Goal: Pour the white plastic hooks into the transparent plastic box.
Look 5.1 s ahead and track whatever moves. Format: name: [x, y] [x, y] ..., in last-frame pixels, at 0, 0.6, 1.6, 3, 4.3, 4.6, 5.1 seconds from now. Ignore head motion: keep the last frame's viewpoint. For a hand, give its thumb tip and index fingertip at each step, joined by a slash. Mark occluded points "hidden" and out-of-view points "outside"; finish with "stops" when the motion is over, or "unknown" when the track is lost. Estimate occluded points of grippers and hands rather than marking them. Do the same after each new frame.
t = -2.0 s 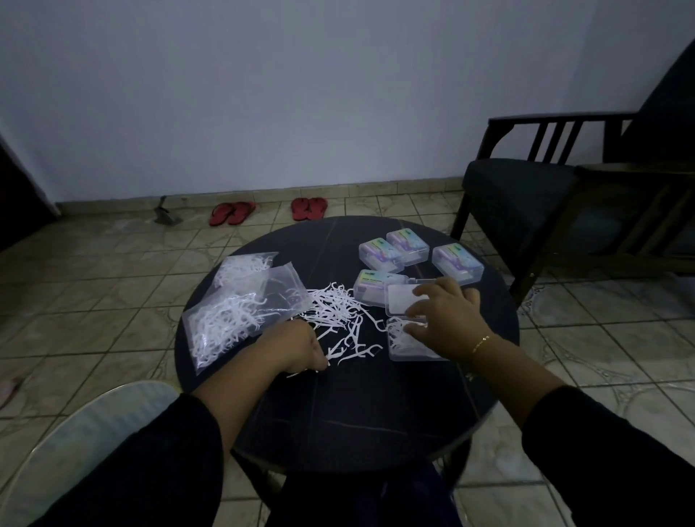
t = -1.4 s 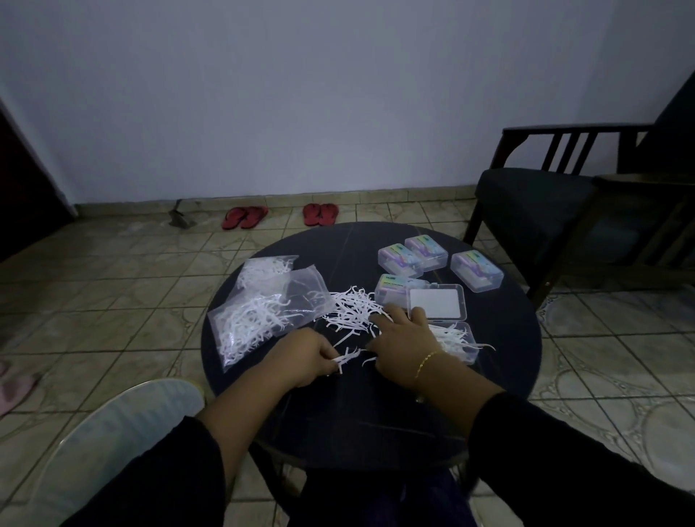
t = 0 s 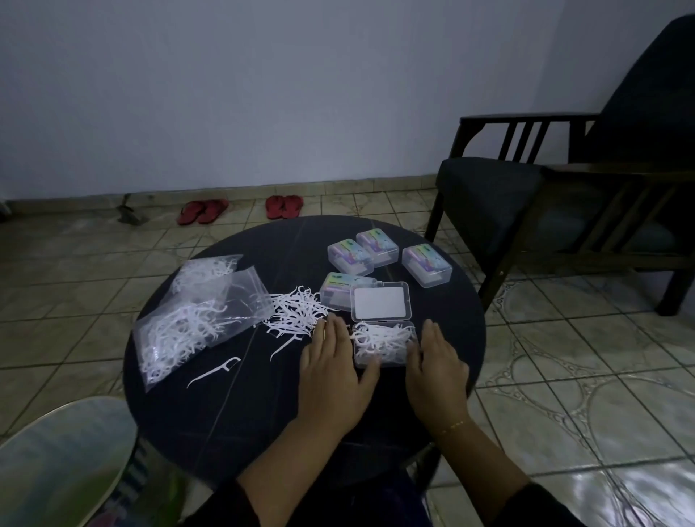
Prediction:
white plastic hook: [215, 371] [215, 371] [215, 371] hidden [300, 356] [302, 361] [322, 342]
left hand: [376, 352]/[335, 309] [372, 358]/[325, 314] [365, 357]/[354, 334] [271, 353]/[281, 325] [294, 347]/[313, 344] [293, 356]/[309, 347] [313, 352]/[320, 344]
right hand: [413, 339]/[430, 313] [430, 349]/[426, 335] [442, 328]/[437, 317] [319, 342]/[318, 336] [373, 333]/[371, 318] [378, 341]/[374, 320] [398, 337]/[395, 316]

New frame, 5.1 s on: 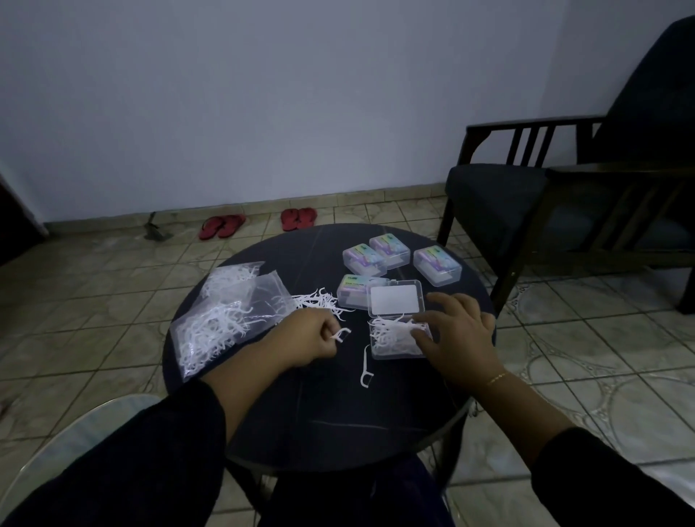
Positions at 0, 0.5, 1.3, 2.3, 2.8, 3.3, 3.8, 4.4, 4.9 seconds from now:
white plastic hook: [340, 335] [399, 319] hidden hidden hidden hidden hidden hidden hidden
white plastic hook: [366, 367] [366, 367] [366, 367] [366, 367] [366, 367] [366, 367] [354, 358] [367, 323] [391, 319]
left hand: [332, 346]/[339, 338] [395, 320]/[404, 300] [384, 332]/[367, 309] [386, 328]/[367, 311] [388, 329]/[372, 310] [358, 320]/[349, 306] [348, 365]/[335, 359] [358, 332]/[358, 327] [384, 315]/[390, 307]
right hand: [411, 329]/[407, 311] [420, 327]/[424, 308] [417, 331]/[432, 295] [421, 333]/[418, 335] [403, 324]/[404, 292] [392, 330]/[391, 301] [398, 359]/[396, 349] [422, 336]/[420, 316] [423, 323]/[424, 305]

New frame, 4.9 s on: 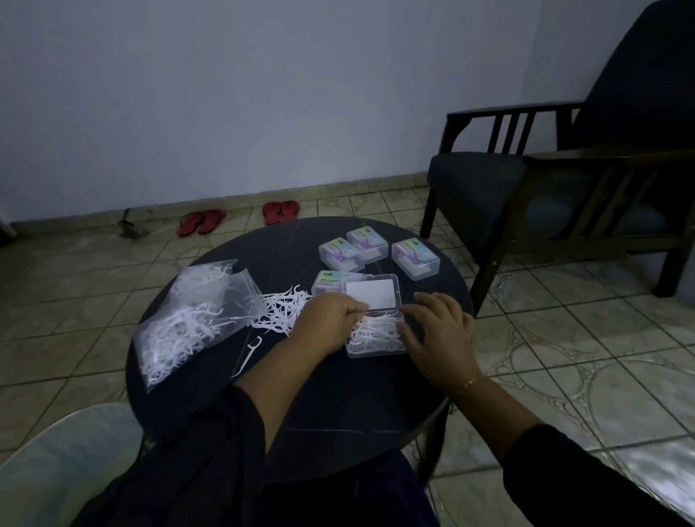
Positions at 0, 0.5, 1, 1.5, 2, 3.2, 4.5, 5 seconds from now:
white plastic hook: [248, 356] [251, 349] [261, 348] [269, 351] [311, 317] [333, 294] [357, 289] [348, 275]
few white plastic hooks: hidden hidden hidden hidden [366, 299] [371, 317] [380, 303] [381, 286]
left hand: [359, 312]/[366, 303] [255, 350]/[252, 337] [240, 351]/[248, 357] [250, 355]/[251, 359] [300, 317]/[306, 314] [325, 301]/[331, 305] [349, 289]/[358, 286] [335, 281]/[343, 279]
right hand: [398, 319]/[400, 300] [317, 356]/[322, 343] [286, 320]/[296, 313] [319, 296]/[326, 309] [377, 295]/[379, 306] [387, 314]/[382, 305] [397, 301]/[392, 299] [399, 287]/[392, 291]

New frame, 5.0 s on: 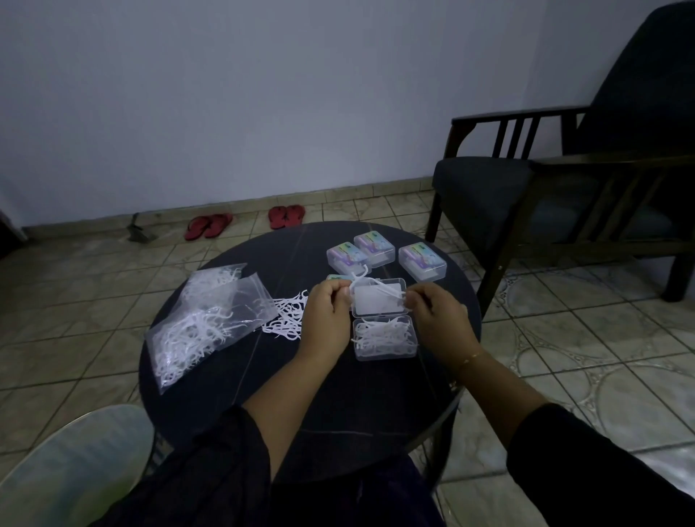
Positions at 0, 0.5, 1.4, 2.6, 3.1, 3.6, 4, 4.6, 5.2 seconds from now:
white plastic hook: [356, 279] [371, 274] [343, 284] hidden hidden hidden hidden hidden hidden
few white plastic hooks: [389, 290] [385, 270] hidden hidden hidden hidden hidden hidden hidden
left hand: [343, 285]/[351, 284] [361, 286]/[367, 290] [335, 293]/[336, 285] [356, 323]/[353, 302] [351, 324]/[335, 296] [361, 323]/[355, 310] [391, 337]/[340, 297] [388, 338]/[345, 300] [392, 349]/[341, 311]
right hand: [407, 292]/[400, 295] [402, 275]/[388, 285] [397, 302]/[391, 299] [394, 316]/[395, 298] [400, 318]/[402, 300] [409, 311]/[402, 307] [386, 341]/[410, 291] [394, 339]/[402, 293] [405, 349]/[411, 301]

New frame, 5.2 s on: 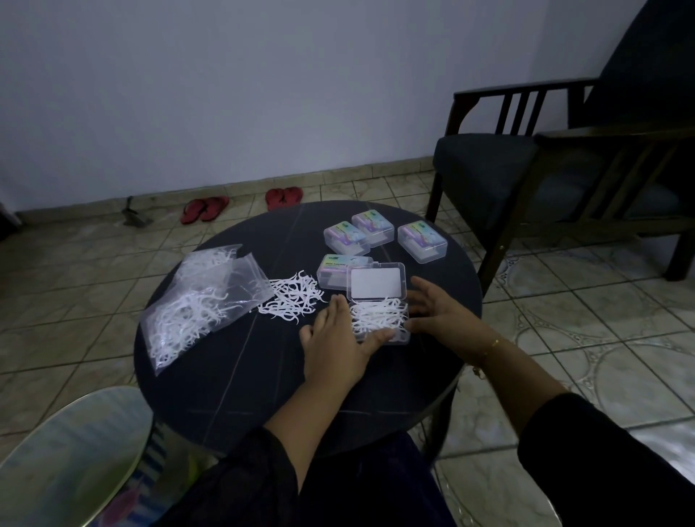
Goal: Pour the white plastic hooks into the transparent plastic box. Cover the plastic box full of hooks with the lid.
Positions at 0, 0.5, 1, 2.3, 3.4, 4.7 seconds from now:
clear plastic box with hinged lid: [378, 308] [376, 318] [380, 315] [438, 271] stops
clear plastic box with hinged lid: [342, 271] [342, 271] [342, 271] [342, 271] [342, 271] [385, 312]
left hand: [391, 327]/[339, 290] [393, 322]/[324, 281] [373, 330]/[364, 299] [416, 290]/[413, 252] [419, 292]/[418, 257] [374, 322]/[341, 287]
right hand: [404, 328]/[410, 279] [388, 327]/[386, 296] [390, 327]/[389, 299] [432, 310]/[430, 291] [427, 313]/[421, 286] [377, 325]/[373, 300]

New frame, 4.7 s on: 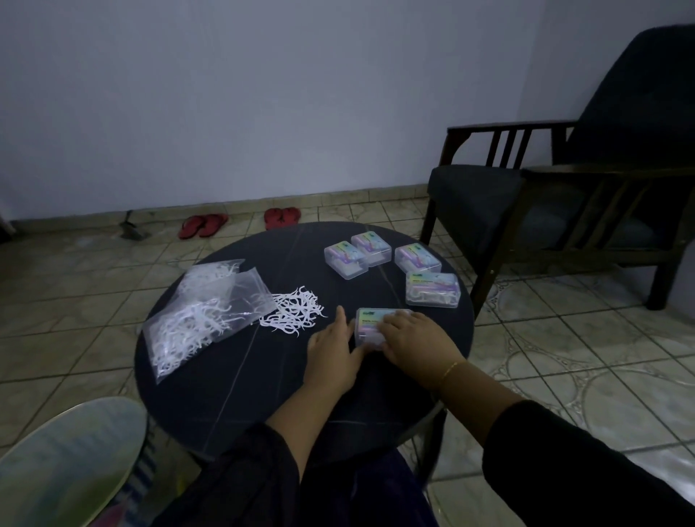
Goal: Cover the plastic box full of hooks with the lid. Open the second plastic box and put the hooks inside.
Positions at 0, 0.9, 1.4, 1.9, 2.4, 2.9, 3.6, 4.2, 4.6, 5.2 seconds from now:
clear plastic box with hinged lid: [382, 327] [389, 312] stops
pile of white plastic hooks: [293, 311] [293, 311] [293, 311] [290, 305] [305, 339] [305, 347] [329, 355] stops
small bunch of white hooks: hidden hidden hidden hidden hidden hidden [328, 316] [405, 290] [381, 308] [395, 325]
small bunch of white hooks: hidden hidden hidden hidden hidden hidden [287, 345] [301, 315] [336, 295] [392, 306]
left hand: [372, 337]/[341, 302] [366, 330]/[347, 299] [272, 335]/[280, 302] [278, 304]/[267, 285] [285, 334]/[293, 320] [268, 372]/[290, 331] [279, 344]/[280, 347] [288, 314]/[280, 324] [327, 299]/[323, 305] [384, 300]/[383, 295]
right hand: [375, 339]/[372, 316] [381, 289]/[383, 255] [309, 315]/[312, 294] [290, 315]/[297, 292] [317, 350]/[306, 327] [315, 364]/[336, 322] [337, 321]/[345, 314] [415, 320]/[408, 300] [394, 308]/[394, 300] [424, 307]/[415, 286]

